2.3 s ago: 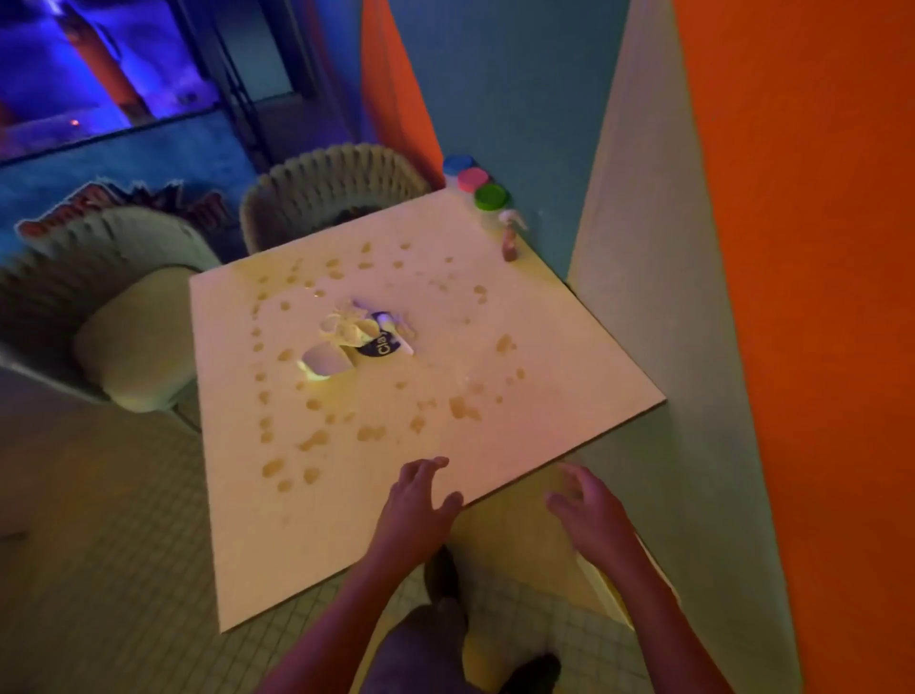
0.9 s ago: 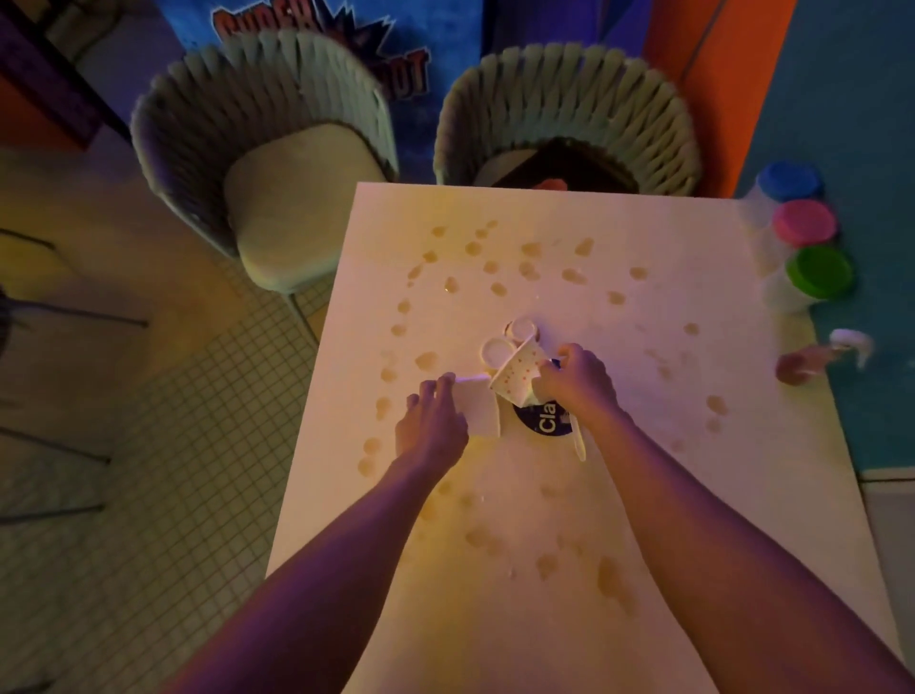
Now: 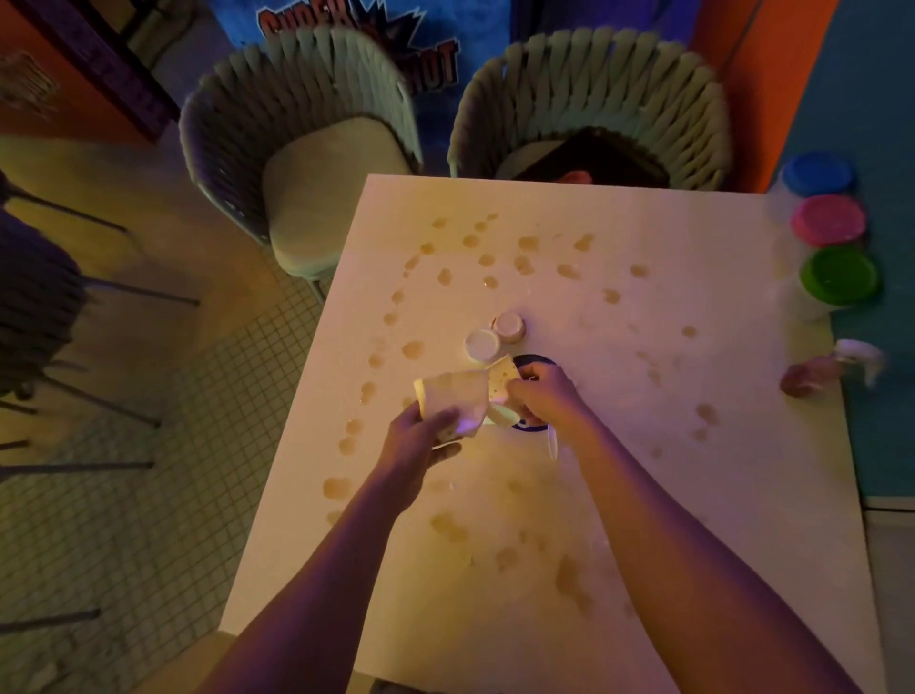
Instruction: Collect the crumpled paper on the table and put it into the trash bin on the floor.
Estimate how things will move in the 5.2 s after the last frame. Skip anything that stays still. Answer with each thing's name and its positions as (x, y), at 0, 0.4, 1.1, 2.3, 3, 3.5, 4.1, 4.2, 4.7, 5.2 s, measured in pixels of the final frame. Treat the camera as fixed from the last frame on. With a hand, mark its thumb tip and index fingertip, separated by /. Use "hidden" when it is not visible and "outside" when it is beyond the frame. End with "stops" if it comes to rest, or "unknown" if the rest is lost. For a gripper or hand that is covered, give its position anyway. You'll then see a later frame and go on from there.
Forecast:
flattened white paper cup: (453, 401) (474, 402) (419, 387) (411, 361) (435, 373) (443, 398) (447, 413) (446, 411) (446, 407) (447, 401)
small white sauce cups: (495, 338) (495, 338) (481, 343) (503, 326) (543, 383) (539, 400) (544, 390) (548, 390) (557, 398) (559, 409)
white plastic spoon: (552, 442) (552, 442) (552, 442) (552, 442) (552, 442) (549, 383) (548, 375) (548, 375) (547, 378) (545, 389)
left hand: (455, 412)/(453, 402) (484, 412)/(478, 405) (432, 400)/(424, 390) (427, 379)/(416, 372) (449, 388)/(438, 377) (454, 411)/(443, 396) (456, 423)/(442, 409) (456, 421)/(442, 407) (457, 418)/(442, 402) (461, 413)/(448, 396)
right hand: (513, 389)/(508, 388) (507, 411)/(498, 400) (471, 348)/(482, 319) (500, 329)/(503, 308) (541, 375)/(538, 362) (545, 403)/(571, 402) (525, 398)/(568, 389) (535, 407)/(571, 394) (552, 415)/(575, 395) (547, 429)/(571, 410)

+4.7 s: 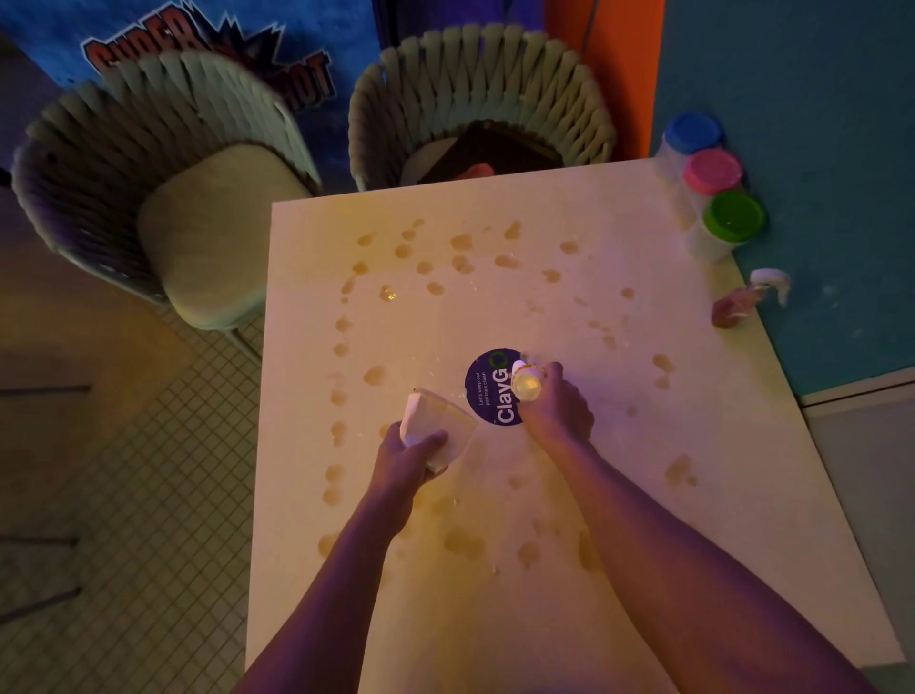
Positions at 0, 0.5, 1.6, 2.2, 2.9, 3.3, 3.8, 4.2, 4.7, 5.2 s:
flattened white paper cup: (439, 425) (442, 418) (724, 623) outside outside (690, 680) (683, 671) (688, 680) (692, 692) (692, 692)
small white sauce cups: (528, 385) (532, 395) outside outside outside outside outside outside outside outside
white plastic spoon: (519, 368) (512, 383) outside hidden hidden hidden hidden hidden hidden hidden
left hand: (445, 433)/(422, 421) (448, 426)/(427, 412) (734, 661)/(702, 594) outside outside (673, 678)/(697, 667) (670, 674)/(696, 648) (667, 678)/(700, 664) outside/(711, 686) outside
right hand: (532, 402)/(547, 377) (532, 417)/(549, 393) (776, 688)/(817, 681) outside outside outside (677, 687)/outside outside outside outside

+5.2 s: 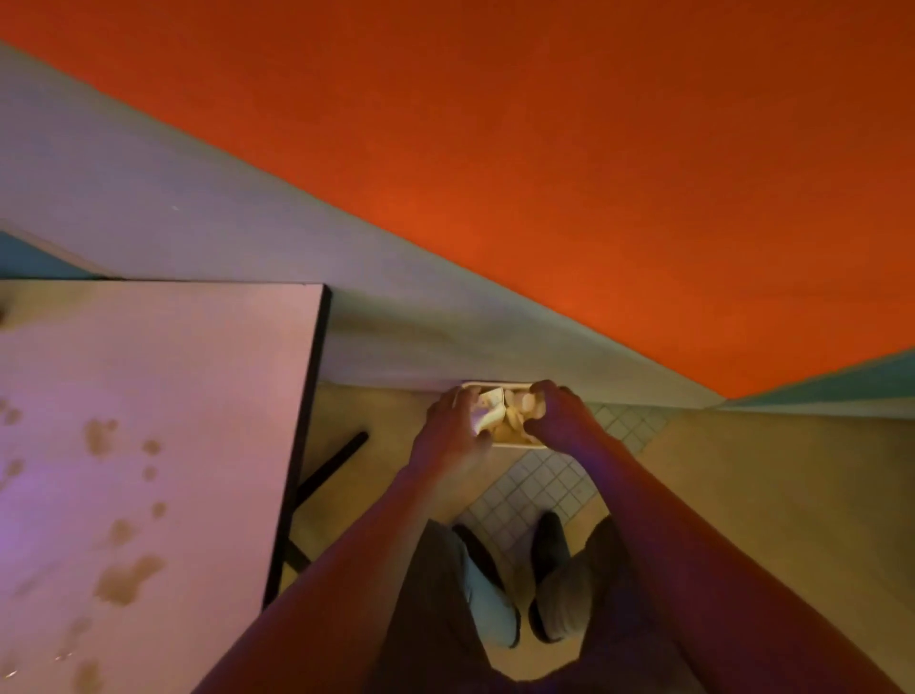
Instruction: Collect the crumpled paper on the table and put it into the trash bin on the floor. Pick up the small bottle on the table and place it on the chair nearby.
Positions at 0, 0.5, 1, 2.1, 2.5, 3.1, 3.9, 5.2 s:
left hand: (488, 435)/(479, 394) (399, 381)/(372, 317) (134, 332)/(84, 254) outside outside outside outside unknown
right hand: (524, 428)/(533, 391) (471, 400)/(486, 343) (283, 361)/(296, 294) outside outside outside outside outside

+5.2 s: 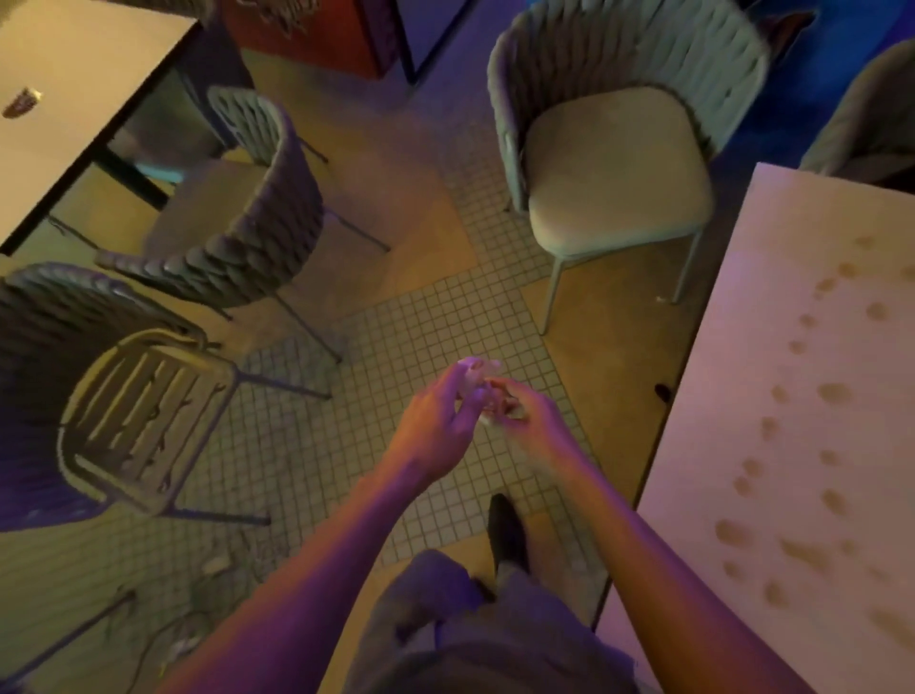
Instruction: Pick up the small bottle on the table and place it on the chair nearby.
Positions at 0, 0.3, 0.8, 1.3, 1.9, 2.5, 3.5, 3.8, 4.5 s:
small spray bottle: (488, 389) (508, 337) (519, 223) (563, 161) (637, 88) (639, 88) (636, 111) stops
left hand: (484, 386)/(494, 366) (501, 329)/(514, 312) (511, 210)/(529, 197) (559, 142)/(574, 137) (647, 64)/(648, 66) (639, 73)/(643, 68) (632, 102)/(636, 81) (620, 93)/(617, 83) (689, 117)/(717, 107)
right hand: (479, 413)/(479, 383) (501, 359)/(506, 333) (513, 250)/(519, 226) (552, 182)/(564, 172) (630, 108)/(637, 98) (635, 105)/(639, 96) (630, 129)/(647, 127) (639, 120)/(658, 122) (725, 133)/(742, 143)

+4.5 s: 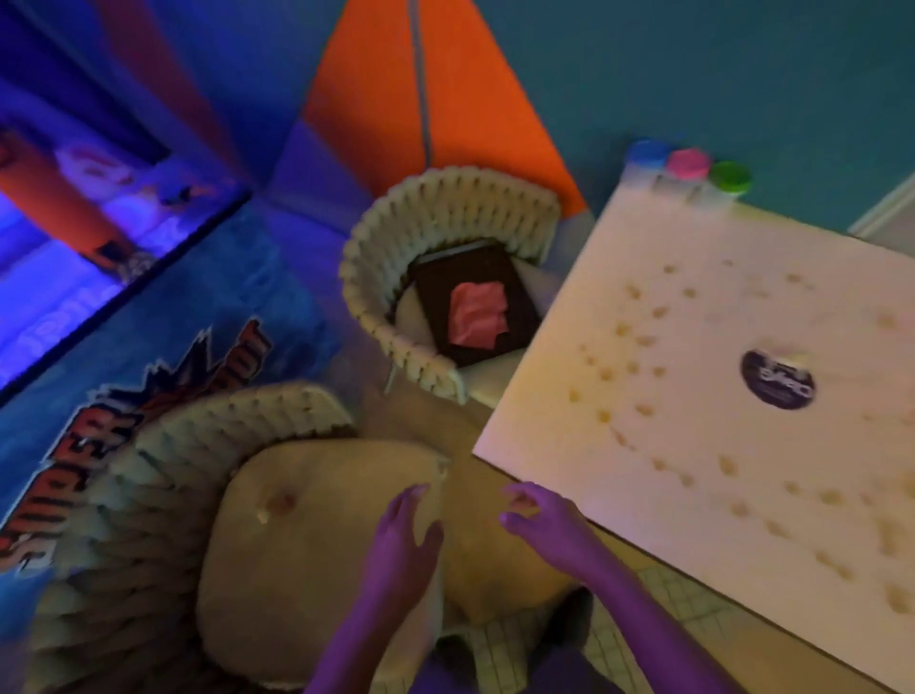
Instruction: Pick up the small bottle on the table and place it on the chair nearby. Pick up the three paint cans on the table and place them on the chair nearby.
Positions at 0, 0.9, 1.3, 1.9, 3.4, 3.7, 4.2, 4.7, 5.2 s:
set of three cans with blue, pink and green lids: (688, 167) (688, 167) (688, 167) (693, 162) (695, 299) (600, 413) (422, 557) (305, 563) (295, 551)
left hand: (436, 533)/(425, 493) (741, 369)/(738, 333) (716, 229)/(710, 199) (657, 159)/(643, 144) (619, 308)/(609, 277) (533, 461)/(506, 422) (377, 639)/(333, 612) (256, 625)/(219, 610) (260, 599)/(231, 597)
right hand: (499, 517)/(500, 492) (815, 406)/(816, 398) (801, 250)/(799, 248) (753, 179)/(764, 184) (801, 309)/(796, 288) (700, 396)/(687, 373) (490, 502)/(484, 474) (364, 522)/(367, 504) (352, 514)/(346, 504)

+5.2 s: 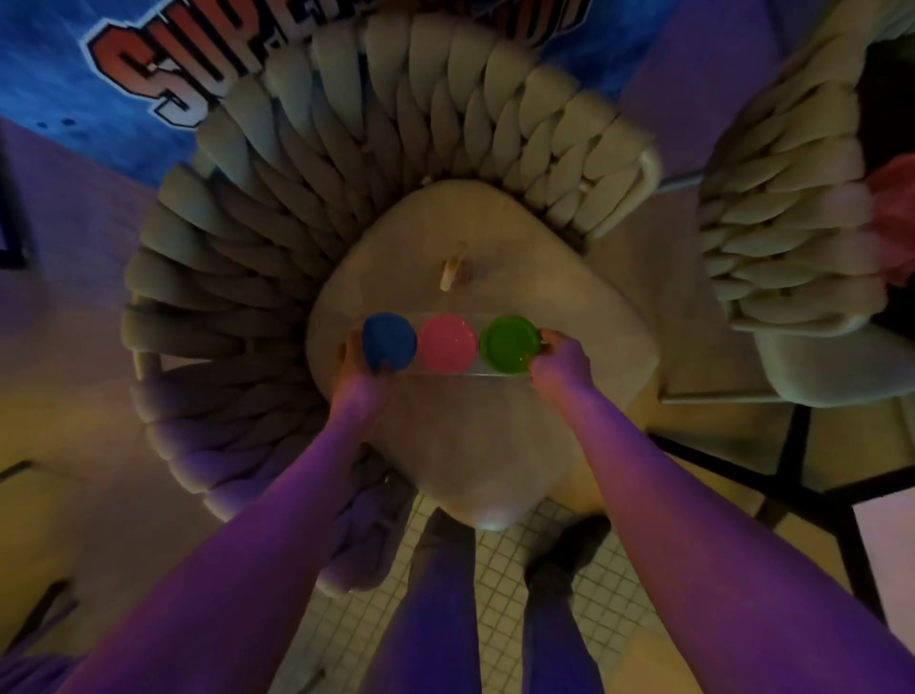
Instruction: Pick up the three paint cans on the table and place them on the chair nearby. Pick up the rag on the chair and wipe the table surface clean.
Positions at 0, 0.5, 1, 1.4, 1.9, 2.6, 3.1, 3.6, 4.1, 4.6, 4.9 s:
pink rag: (894, 217) (894, 217) (894, 217) (894, 217) (894, 217) (894, 217) (892, 224) (853, 241) outside outside outside
left hand: (388, 366)/(357, 334) (404, 399)/(366, 360) (616, 549)/(593, 478) outside outside outside outside (914, 180)/(905, 176) outside outside outside
right hand: (537, 364)/(531, 340) (559, 401)/(570, 371) (781, 597)/(762, 542) outside outside outside outside outside outside outside outside

